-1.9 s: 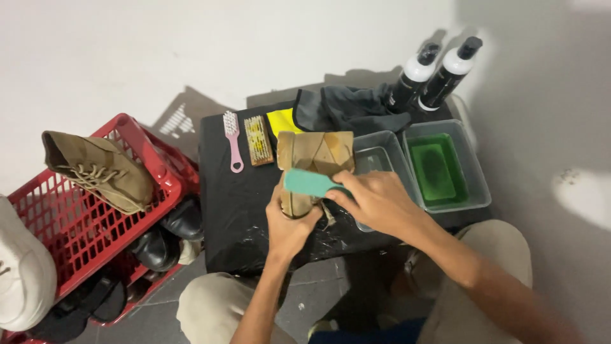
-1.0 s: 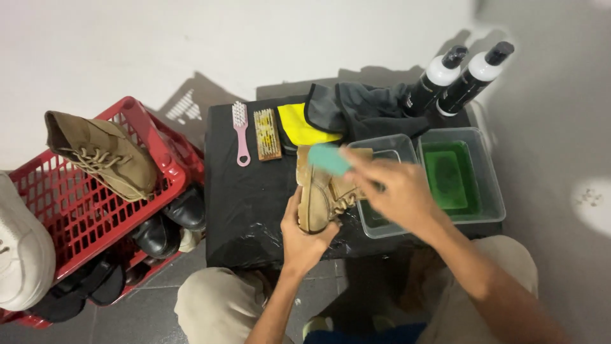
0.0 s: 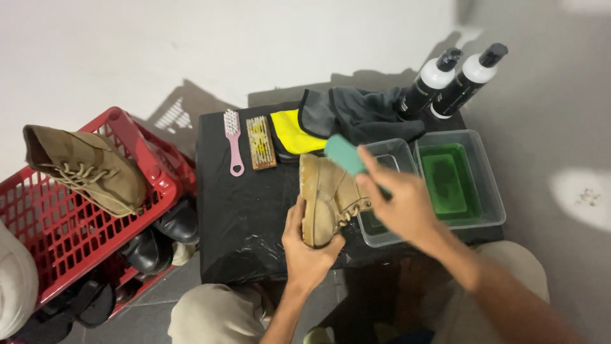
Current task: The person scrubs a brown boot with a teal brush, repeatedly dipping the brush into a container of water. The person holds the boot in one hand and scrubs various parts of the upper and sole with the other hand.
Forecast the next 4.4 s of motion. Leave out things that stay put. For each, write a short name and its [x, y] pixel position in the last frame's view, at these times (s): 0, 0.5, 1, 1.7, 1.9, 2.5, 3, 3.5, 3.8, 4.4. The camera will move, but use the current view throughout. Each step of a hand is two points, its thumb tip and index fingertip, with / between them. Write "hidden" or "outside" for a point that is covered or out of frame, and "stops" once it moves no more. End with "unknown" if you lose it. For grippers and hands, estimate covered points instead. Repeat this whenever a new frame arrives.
brown lace-up boot: [327, 194] [324, 192] [319, 194] [323, 194] [323, 177] [314, 194] [297, 206] [302, 201] [302, 201] [309, 198]
teal scrub brush: [354, 163] [353, 158] [339, 171] [345, 165] [324, 196] [337, 170] [323, 202] [327, 197] [327, 198] [341, 184]
left hand: [336, 234]/[303, 193] [337, 230]/[318, 196] [333, 231]/[320, 211] [336, 229]/[318, 196] [332, 230]/[321, 210] [333, 235]/[303, 194] [326, 234]/[311, 209] [331, 231]/[317, 217] stops
right hand: [360, 182]/[359, 155] [360, 171]/[358, 146] [350, 184]/[344, 158] [355, 177]/[349, 152] [337, 208]/[331, 189] [348, 183]/[333, 163] [336, 214]/[320, 193] [333, 216]/[323, 192] [337, 218]/[330, 191] [351, 200]/[346, 174]

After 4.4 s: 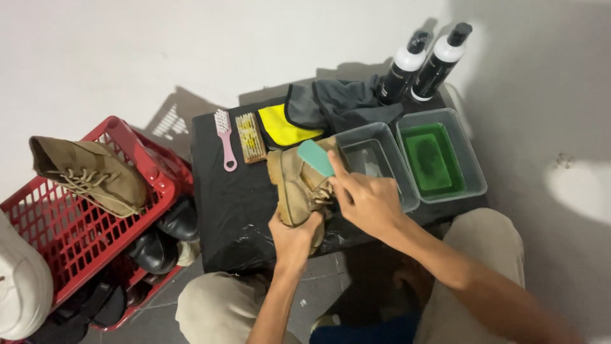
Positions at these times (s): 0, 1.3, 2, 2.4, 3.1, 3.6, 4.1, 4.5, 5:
brown lace-up boot: [299, 183] [272, 183] [272, 185] [274, 182] [287, 182] [283, 181] [285, 178] [294, 167] [311, 194]
teal scrub brush: [324, 164] [361, 162] [347, 166] [372, 167] [383, 149] [352, 154] [310, 201] [314, 188] [325, 183]
left hand: [327, 214]/[308, 202] [290, 199]/[274, 196] [292, 199]/[275, 194] [288, 196]/[274, 192] [286, 198]/[285, 190] [248, 185]/[276, 183] [253, 183]/[274, 186] [269, 182]/[290, 182] [286, 189]/[303, 187]
right hand: [335, 179]/[327, 155] [370, 178]/[365, 163] [352, 190]/[352, 163] [382, 170]/[369, 161] [395, 155]/[390, 143] [360, 167]/[355, 156] [323, 208]/[310, 193] [323, 197]/[321, 180] [335, 188]/[330, 173]

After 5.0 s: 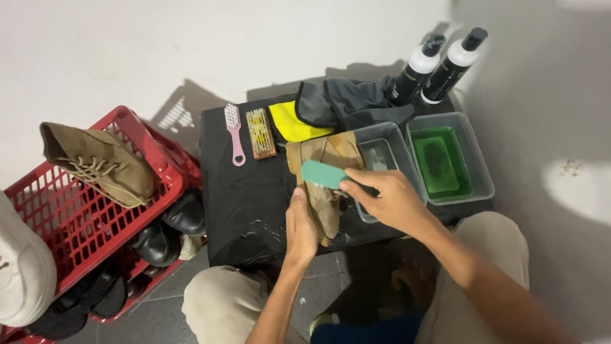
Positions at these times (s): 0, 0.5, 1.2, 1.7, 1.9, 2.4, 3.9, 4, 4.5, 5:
brown lace-up boot: [322, 189] [319, 175] [322, 186] [322, 187] [321, 176] [320, 188] [324, 183] [317, 183] [327, 182] [313, 193]
teal scrub brush: [336, 179] [333, 194] [340, 167] [340, 168] [339, 192] [342, 171] [352, 150] [346, 165] [348, 150] [338, 181]
left hand: [298, 183]/[313, 183] [294, 185]/[314, 181] [300, 193]/[300, 181] [300, 192]/[298, 181] [293, 192]/[295, 180] [294, 197]/[295, 182] [299, 200]/[294, 183] [295, 199]/[290, 182] [318, 199]/[300, 180] [293, 192]/[289, 181]
right hand: [346, 184]/[342, 169] [347, 197]/[335, 181] [347, 170]/[348, 157] [347, 173]/[346, 162] [350, 194]/[341, 182] [350, 178]/[350, 164] [358, 167]/[359, 155] [354, 175]/[356, 161] [355, 163]/[357, 145] [348, 189]/[343, 175]

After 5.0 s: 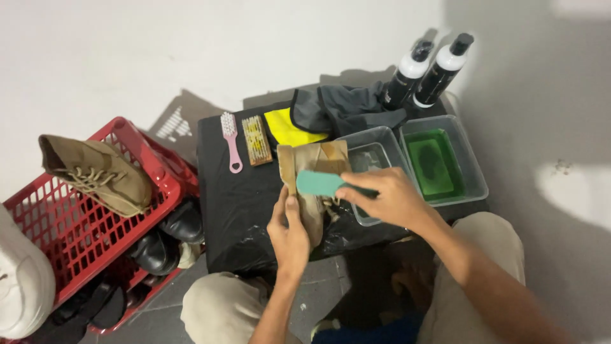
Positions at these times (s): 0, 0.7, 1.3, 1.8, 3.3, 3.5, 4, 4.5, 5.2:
brown lace-up boot: [309, 198] [286, 183] [282, 185] [278, 184] [297, 200] [303, 206] [298, 201] [295, 199] [307, 200]
teal scrub brush: [333, 185] [320, 232] [326, 231] [328, 220] [343, 229] [362, 182] [341, 214] [333, 216] [355, 175]
left hand: [289, 198]/[286, 187] [250, 188]/[283, 180] [288, 207]/[282, 189] [277, 203]/[285, 172] [278, 225]/[292, 212] [284, 227]/[300, 210] [288, 246]/[307, 214] [319, 251]/[296, 199] [334, 238]/[318, 198]
right hand: [343, 193]/[337, 179] [328, 237]/[313, 220] [334, 234]/[320, 217] [332, 233]/[321, 216] [346, 225]/[343, 219] [367, 182]/[364, 182] [346, 207]/[377, 223] [337, 214]/[367, 228] [360, 178]/[379, 198]

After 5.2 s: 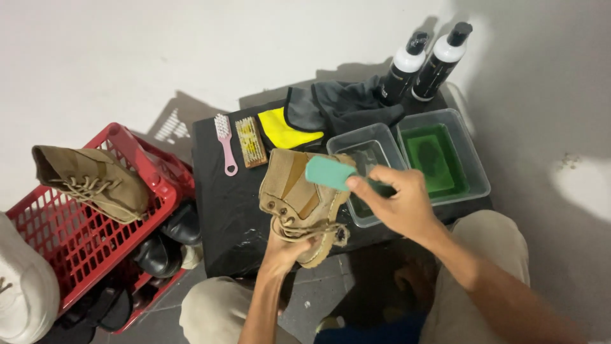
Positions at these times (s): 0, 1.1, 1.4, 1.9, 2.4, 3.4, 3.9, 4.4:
brown lace-up boot: [301, 203] [306, 216] [304, 209] [301, 202] [287, 196] [290, 199] [296, 197] [308, 199]
teal scrub brush: [345, 178] [348, 182] [333, 192] [342, 180] [364, 161] [357, 167] [383, 168] [363, 161]
left hand: [328, 241]/[312, 200] [327, 236]/[310, 199] [328, 227]/[319, 195] [324, 226]/[319, 202] [307, 222]/[298, 192] [308, 227]/[301, 196] [316, 223]/[302, 193] [322, 217]/[306, 199]
right hand: [350, 181]/[371, 201] [354, 183]/[375, 212] [341, 192]/[363, 218] [348, 187]/[368, 211] [374, 169]/[377, 178] [369, 181]/[365, 183] [392, 177]/[388, 189] [367, 176]/[364, 155]

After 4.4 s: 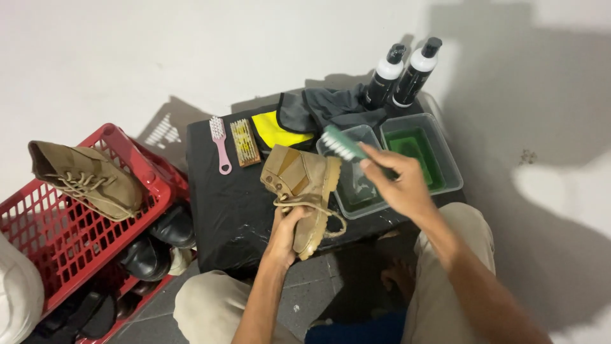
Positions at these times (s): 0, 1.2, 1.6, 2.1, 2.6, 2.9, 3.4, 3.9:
teal scrub brush: [354, 152] [320, 159] [320, 165] [310, 188] [310, 186] [313, 175] [316, 181] [315, 173]
left hand: [317, 204]/[300, 193] [317, 211]/[295, 193] [319, 208]/[297, 192] [318, 216]/[301, 193] [317, 207]/[303, 185] [316, 211]/[303, 190] [317, 209]/[305, 189] [318, 212]/[314, 194]
right hand: [359, 166]/[355, 147] [336, 181]/[323, 165] [332, 180]/[323, 157] [327, 205]/[309, 180] [326, 198]/[312, 174] [326, 193]/[313, 169] [330, 192]/[318, 173] [326, 191]/[317, 165]

